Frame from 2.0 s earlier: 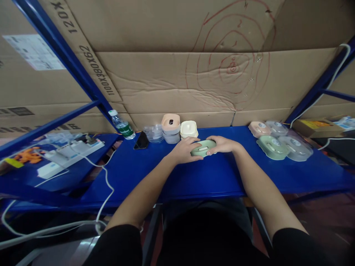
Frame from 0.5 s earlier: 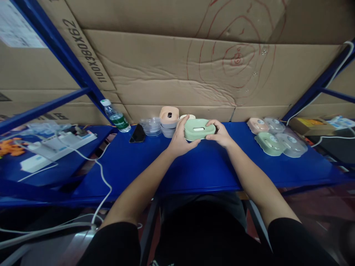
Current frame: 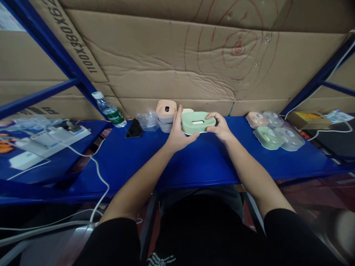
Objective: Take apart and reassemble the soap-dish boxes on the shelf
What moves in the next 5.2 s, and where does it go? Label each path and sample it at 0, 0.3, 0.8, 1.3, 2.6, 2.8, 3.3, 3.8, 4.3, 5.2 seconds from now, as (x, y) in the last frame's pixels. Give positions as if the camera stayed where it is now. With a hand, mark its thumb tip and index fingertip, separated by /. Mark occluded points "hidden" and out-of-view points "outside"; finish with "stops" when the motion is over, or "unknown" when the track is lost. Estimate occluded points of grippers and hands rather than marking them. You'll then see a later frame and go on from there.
green soap dish shell: (198, 122) (211, 105) (211, 107) (202, 121) (168, 105) (169, 105) (168, 105) stops
cream soap dish tray: (197, 123) (201, 135) (200, 144) (198, 145) (198, 145) (198, 145) (199, 147) (198, 121) (198, 114) (182, 105)
left hand: (199, 135)/(182, 106) (200, 143)/(196, 116) (199, 148)/(198, 136) (197, 135)/(196, 118) (177, 113)/(155, 103) (178, 115)/(163, 103) (173, 114)/(166, 106) (174, 114)/(167, 108) (175, 118)/(169, 109) (174, 117)/(170, 112)
right hand: (205, 130)/(208, 119) (225, 113)/(216, 109) (228, 104)/(211, 111) (216, 111)/(207, 125) (199, 133)/(200, 130) (200, 133)/(201, 129) (205, 139)/(203, 139) (206, 121)/(207, 122) (205, 118)/(206, 119) (181, 114)/(177, 106)

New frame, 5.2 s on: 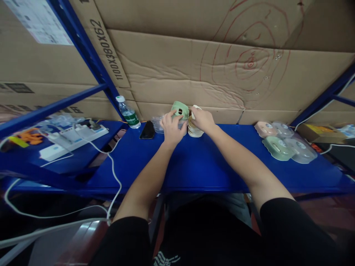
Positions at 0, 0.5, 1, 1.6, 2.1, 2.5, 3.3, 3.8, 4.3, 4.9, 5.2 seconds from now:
green soap dish shell: (180, 111) (180, 110) (180, 110) (192, 111) stops
clear plastic lid: (278, 146) (278, 146) (278, 146) (284, 148) (254, 141) (220, 132) (215, 109) (158, 110) (163, 119) (169, 117) (169, 117)
green soap dish shell: (278, 151) (278, 151) (278, 151) (285, 154) (246, 151) (212, 148) (212, 148) (212, 148) (210, 148) (215, 140) (214, 139)
left hand: (186, 122)/(183, 117) (187, 123)/(183, 118) (185, 123)/(181, 118) (197, 130)/(195, 126) (202, 136)/(202, 133) (211, 147)/(212, 131) (196, 127)/(195, 126) (155, 114)/(150, 112) (156, 115)/(149, 108) (213, 151)/(211, 130) (210, 152)/(209, 128)
right hand: (193, 119)/(190, 112) (206, 116)/(208, 112) (203, 120)/(207, 117) (250, 128)/(261, 125) unknown

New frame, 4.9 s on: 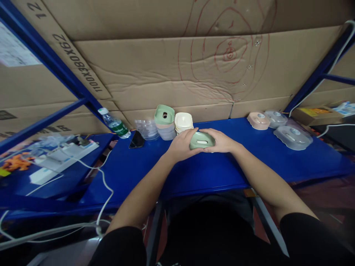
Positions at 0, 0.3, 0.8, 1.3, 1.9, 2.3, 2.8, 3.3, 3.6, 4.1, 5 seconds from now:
green soap dish shell: (202, 140) (201, 139) (201, 137) (198, 134) (208, 129) (194, 118) (153, 104) (165, 109) stops
cream soap dish tray: (202, 143) (207, 150) (206, 150) (202, 151) (202, 151) (202, 151) (202, 151) (202, 151) (202, 151) (202, 150) (194, 114)
left hand: (204, 151)/(200, 129) (202, 153)/(197, 127) (199, 151)/(196, 125) (194, 140)/(189, 129) (199, 145)/(197, 129) (192, 134)/(187, 131) (157, 119)/(149, 115) (170, 120)/(161, 111) (171, 122)/(162, 111) (168, 120)/(158, 112) (168, 122)/(154, 110)
right hand: (203, 152)/(198, 131) (203, 150)/(200, 129) (204, 147)/(201, 127) (205, 141)/(202, 126) (224, 113)/(217, 123) (211, 123)/(210, 117) (201, 137)/(201, 128) (200, 140)/(199, 130) (205, 145)/(200, 133) (215, 155)/(212, 150) (195, 123)/(199, 121)

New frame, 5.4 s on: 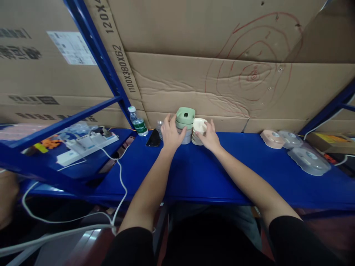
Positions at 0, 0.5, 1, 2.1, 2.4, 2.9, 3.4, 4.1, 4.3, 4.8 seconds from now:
clear plastic lid: (273, 137) (273, 137) (259, 137) (234, 153) (222, 141) (152, 109) (165, 122) (168, 123) stops
pink soap dish shell: (273, 141) (273, 141) (257, 142) (237, 153) (237, 153) (237, 153) (237, 153) (228, 151) (225, 150) (227, 147)
cream soap dish tray: hidden hidden hidden hidden hidden (231, 152) (231, 152) (225, 152) (223, 152) (221, 160)
left hand: (186, 127)/(175, 115) (188, 128)/(177, 115) (203, 139)/(197, 126) (216, 153)/(219, 148) (207, 143)/(202, 140) (150, 122)/(144, 114) (163, 125)/(158, 116) (212, 149)/(213, 141) (217, 160)/(220, 147) (217, 163)/(219, 141)
right hand: (196, 133)/(203, 123) (225, 134)/(234, 122) (251, 137)/(263, 128) (245, 147)/(221, 146) (243, 130)/(225, 139) (243, 127)/(236, 132) (236, 133)/(232, 134) (227, 160)/(221, 144) (225, 163)/(218, 144) (228, 155)/(222, 141)

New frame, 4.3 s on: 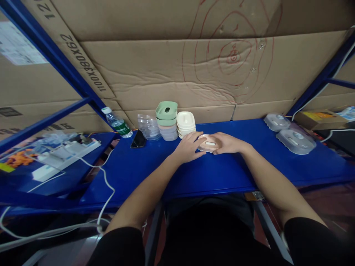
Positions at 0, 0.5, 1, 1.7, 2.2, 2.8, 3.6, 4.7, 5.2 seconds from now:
pink soap dish shell: (209, 143) (210, 139) (220, 135) (164, 95) (165, 106) stops
cream soap dish tray: (210, 144) (209, 152) (209, 152) (209, 152) (207, 149) (202, 147) (187, 112) (186, 117) (186, 117)
left hand: (206, 152)/(207, 139) (205, 156)/(205, 133) (204, 146)/(207, 136) (164, 115)/(159, 110) (165, 118)/(155, 106) (182, 130)/(180, 121) (175, 126)/(171, 119) (177, 127)/(174, 121) (181, 130)/(179, 123)
right hand: (214, 154)/(206, 136) (215, 147)/(208, 132) (233, 114)/(220, 126) (214, 148)/(209, 136) (219, 158)/(211, 149) (212, 155)/(211, 152) (191, 121)/(189, 120) (223, 119)/(224, 112) (256, 126)/(264, 123)

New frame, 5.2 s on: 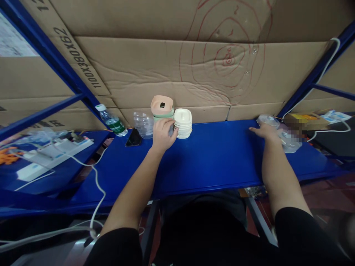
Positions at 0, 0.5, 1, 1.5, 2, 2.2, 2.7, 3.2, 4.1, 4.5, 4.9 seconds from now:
clear plastic lid: (288, 139) (252, 138) (216, 138) (204, 144) (210, 131) (208, 133) (181, 106) (133, 105) (144, 116) stops
gray soap dish shell: (289, 144) (251, 143) (216, 143) (205, 149) (204, 148) (204, 148) (204, 148) (204, 148) (203, 146) (203, 144) (202, 141)
left hand: (177, 129)/(175, 122) (181, 132)/(180, 125) (203, 155)/(205, 142) (199, 157)/(201, 135) (192, 139)/(200, 134) (192, 139)/(201, 136) (176, 128)/(171, 124) (139, 118)/(125, 109) (182, 134)/(182, 129) (200, 154)/(203, 138) (200, 151)/(200, 132)

